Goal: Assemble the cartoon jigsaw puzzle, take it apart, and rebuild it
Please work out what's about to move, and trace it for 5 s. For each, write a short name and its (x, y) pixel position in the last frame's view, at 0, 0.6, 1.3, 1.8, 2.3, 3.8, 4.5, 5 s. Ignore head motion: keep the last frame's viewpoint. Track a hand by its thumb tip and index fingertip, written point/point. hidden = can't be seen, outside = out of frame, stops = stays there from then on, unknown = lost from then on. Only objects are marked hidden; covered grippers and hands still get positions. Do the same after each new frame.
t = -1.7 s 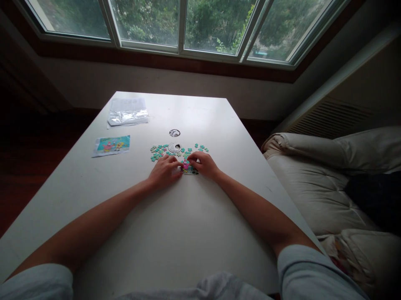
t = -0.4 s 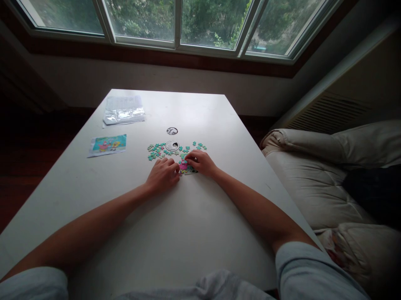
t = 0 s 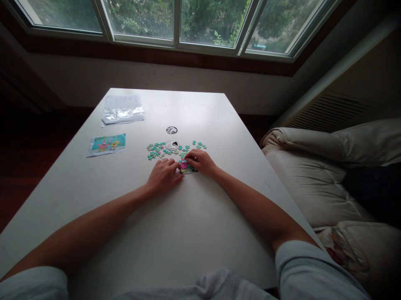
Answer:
left hand: (181, 175)/(181, 171) (180, 173)/(182, 170) (180, 172)/(182, 171) (177, 171)/(182, 170) (176, 172)/(182, 173) (159, 154)/(161, 154) (168, 159)/(170, 158) (179, 177)/(188, 170)
right hand: (188, 160)/(185, 161) (187, 160)/(185, 161) (187, 160)/(185, 161) (187, 161)/(185, 161) (187, 161)/(185, 161) (206, 146)/(204, 146) (198, 157)/(195, 156) (202, 153)/(199, 153)

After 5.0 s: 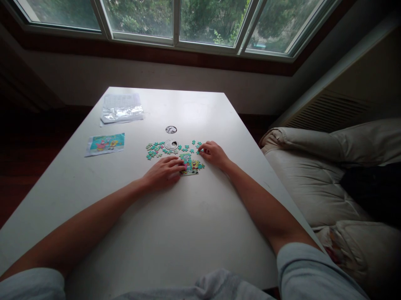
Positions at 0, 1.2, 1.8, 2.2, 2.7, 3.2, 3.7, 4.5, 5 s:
bunch of loose teal puzzle pieces: (156, 150) hidden (160, 150) (162, 153) (162, 153) (163, 156) (162, 155) (159, 152) (159, 153)
bunch of loose teal puzzle pieces: (194, 147) (194, 147) (189, 148) (182, 149) (189, 150) stops
left hand: (179, 176)/(188, 169) (161, 153)/(165, 150) (157, 151)/(158, 141) (159, 152)/(165, 141) (156, 151)/(165, 144) (159, 159)/(162, 158) (155, 153)/(161, 152) (169, 166)/(173, 166) (170, 168)/(174, 167)
right hand: (201, 153)/(199, 153) (208, 148)/(204, 148) (194, 150)/(191, 141) (191, 152)/(182, 148) (201, 140)/(197, 140) (200, 142)/(197, 142) (200, 144)/(197, 143) stops

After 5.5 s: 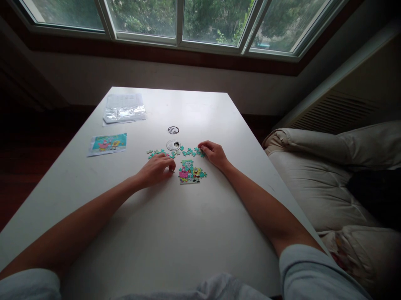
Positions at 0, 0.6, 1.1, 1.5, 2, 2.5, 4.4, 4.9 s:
jigsaw edge piece: (172, 171) (179, 178) (180, 179) (180, 180) (178, 181) (175, 183) stops
teal jigsaw piece: hidden hidden hidden hidden hidden (169, 161) (177, 165) (178, 166)
left hand: (171, 172)/(172, 172) (177, 178)/(178, 178) (178, 179)/(179, 181) (178, 180)/(179, 182) (178, 174)/(179, 177) (167, 161)/(171, 162) (175, 166)/(177, 165) (175, 166)/(178, 165)
right hand: (202, 147)/(199, 147) (202, 147)/(199, 147) (202, 147)/(199, 148) (202, 147)/(198, 147) (201, 149)/(197, 149) (201, 149)/(197, 149) (186, 169)/(183, 162) (186, 169)/(183, 161)

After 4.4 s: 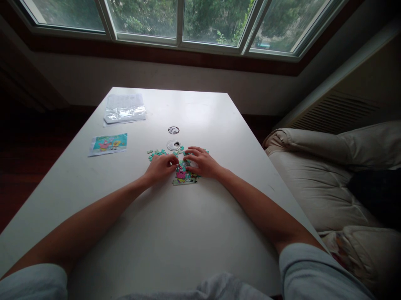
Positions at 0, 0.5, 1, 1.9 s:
left hand: (176, 165)/(178, 165) (175, 166)/(178, 165) (176, 167)/(178, 168) (166, 156)/(170, 154)

